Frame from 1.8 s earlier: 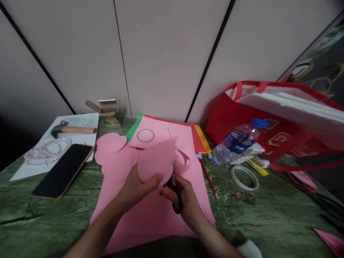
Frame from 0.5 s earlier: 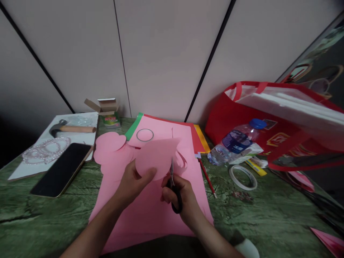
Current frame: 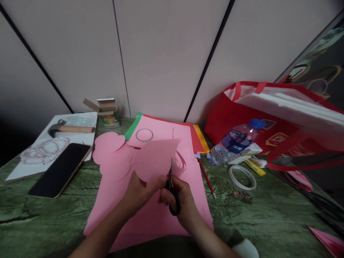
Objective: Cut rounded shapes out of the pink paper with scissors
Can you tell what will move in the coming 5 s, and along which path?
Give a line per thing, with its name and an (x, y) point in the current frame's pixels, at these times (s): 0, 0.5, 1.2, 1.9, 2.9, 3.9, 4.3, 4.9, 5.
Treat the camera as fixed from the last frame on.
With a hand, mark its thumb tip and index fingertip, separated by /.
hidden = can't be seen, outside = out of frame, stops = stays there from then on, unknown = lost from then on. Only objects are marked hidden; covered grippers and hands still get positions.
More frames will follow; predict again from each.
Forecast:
left hand: (164, 175)/(163, 180) (162, 175)/(162, 165) (164, 175)/(164, 164) (162, 175)/(165, 168) (159, 172)/(159, 167) (163, 175)/(161, 164) (163, 175)/(160, 163) (162, 174)/(160, 164) (162, 174)/(161, 166)
right hand: (160, 191)/(164, 194) (157, 193)/(163, 186) stops

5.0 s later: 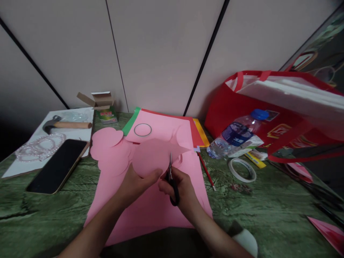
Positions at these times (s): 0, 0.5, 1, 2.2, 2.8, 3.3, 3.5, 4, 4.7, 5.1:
left hand: (160, 168)/(159, 160) (158, 169)/(157, 161) (154, 165)/(153, 168) (162, 170)/(164, 168) (164, 172)/(164, 172) (164, 171)/(164, 167) (163, 170)/(163, 163) (163, 170)/(162, 162) (162, 169)/(161, 158) (159, 170)/(161, 170)

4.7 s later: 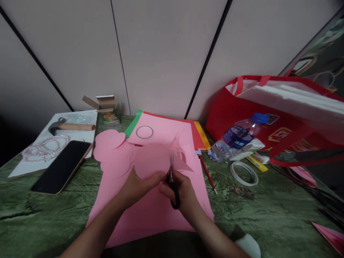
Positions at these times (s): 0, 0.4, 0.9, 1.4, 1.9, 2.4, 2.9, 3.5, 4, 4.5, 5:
left hand: (164, 171)/(163, 160) (161, 171)/(162, 172) (158, 170)/(159, 162) (157, 163)/(152, 174) (161, 169)/(159, 172) (163, 169)/(160, 162) (163, 170)/(161, 164) (163, 170)/(161, 166) (162, 170)/(162, 166) (160, 168)/(161, 169) (159, 169)/(157, 171)

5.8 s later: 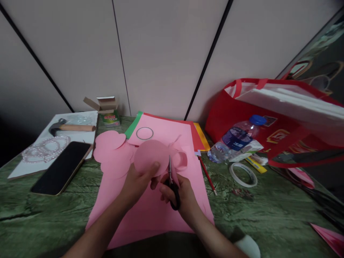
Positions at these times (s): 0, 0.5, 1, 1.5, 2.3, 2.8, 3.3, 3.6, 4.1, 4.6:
left hand: (159, 163)/(155, 182) (163, 172)/(158, 174) (162, 171)/(159, 171) (161, 171)/(157, 174) (159, 167)/(152, 178) (158, 165)/(150, 177) (160, 172)/(155, 176) (160, 171)/(154, 176) (159, 168)/(151, 176) (155, 163)/(146, 173)
right hand: (158, 185)/(163, 183) (157, 185)/(166, 177) (159, 183)/(165, 178) (160, 182)/(166, 180) (161, 184)/(167, 178) stops

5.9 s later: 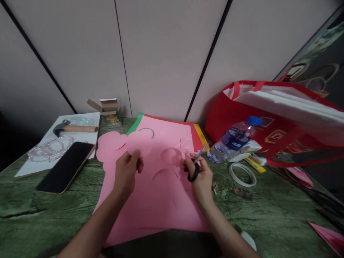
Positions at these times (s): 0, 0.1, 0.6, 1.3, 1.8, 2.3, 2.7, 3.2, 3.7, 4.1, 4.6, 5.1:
black-handled scissors: (196, 161) (203, 160) (195, 160) (184, 173) (190, 164) (200, 165) (204, 169) (195, 172) (212, 161) (211, 173) stops
pink paper circle: (140, 144) (129, 146) (125, 147) stops
large pink paper sheet: (155, 191) (155, 191) (155, 191) (155, 191) (155, 191) (155, 191) (155, 191) (163, 194) (162, 191) (167, 198) (168, 197) (169, 194)
curled pink paper scraps: (176, 159) (180, 158) (186, 156) (213, 162) stops
left hand: (140, 151)/(140, 159) (136, 149)/(135, 153) (158, 171)/(154, 151) (151, 200)/(161, 166) (147, 195)/(162, 171) (157, 199)/(172, 180) (171, 210)/(180, 188) (180, 223)/(182, 185) (159, 207)/(172, 176) (167, 188)/(169, 162) (147, 204)/(157, 160) (139, 228)/(164, 182)
right hand: (187, 159)/(189, 156) (194, 157)/(198, 152) (199, 166)/(192, 156) (186, 179)/(182, 170) (194, 169)/(190, 162) (194, 171)/(194, 166) (193, 172)/(198, 168) (188, 185)/(185, 171) (202, 166)/(204, 155) (205, 184)/(206, 176) (208, 183)/(208, 176) (208, 181)/(208, 176)

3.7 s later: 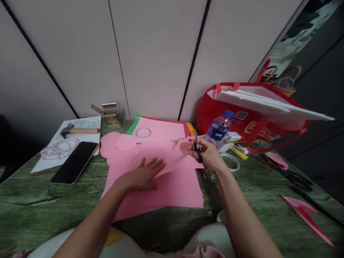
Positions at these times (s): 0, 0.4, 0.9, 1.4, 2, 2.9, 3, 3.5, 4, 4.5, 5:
black-handled scissors: (197, 148) (197, 158) (200, 159) (199, 159) (199, 160) (210, 142) (211, 142) (229, 139) (227, 144) (218, 148) (180, 160)
large pink paper sheet: (157, 172) (161, 177) (162, 176) (163, 175) (162, 175) (161, 163) (161, 162) (184, 138) (180, 163) (170, 132) (158, 146)
left hand: (156, 190)/(167, 165) (162, 173)/(163, 153) (146, 188)/(153, 152) (141, 207)/(160, 171) (140, 166)/(153, 153) (150, 162)/(155, 152) (150, 163)/(156, 155) unknown
right hand: (189, 153)/(192, 145) (192, 167)/(193, 161) (195, 167)/(195, 161) (196, 166)/(195, 162) (198, 167)/(194, 162) (201, 149)/(204, 141) (201, 148)/(205, 139) (215, 135)/(224, 134) (215, 137)/(227, 137) (205, 140)/(216, 136) (169, 164)/(174, 155)

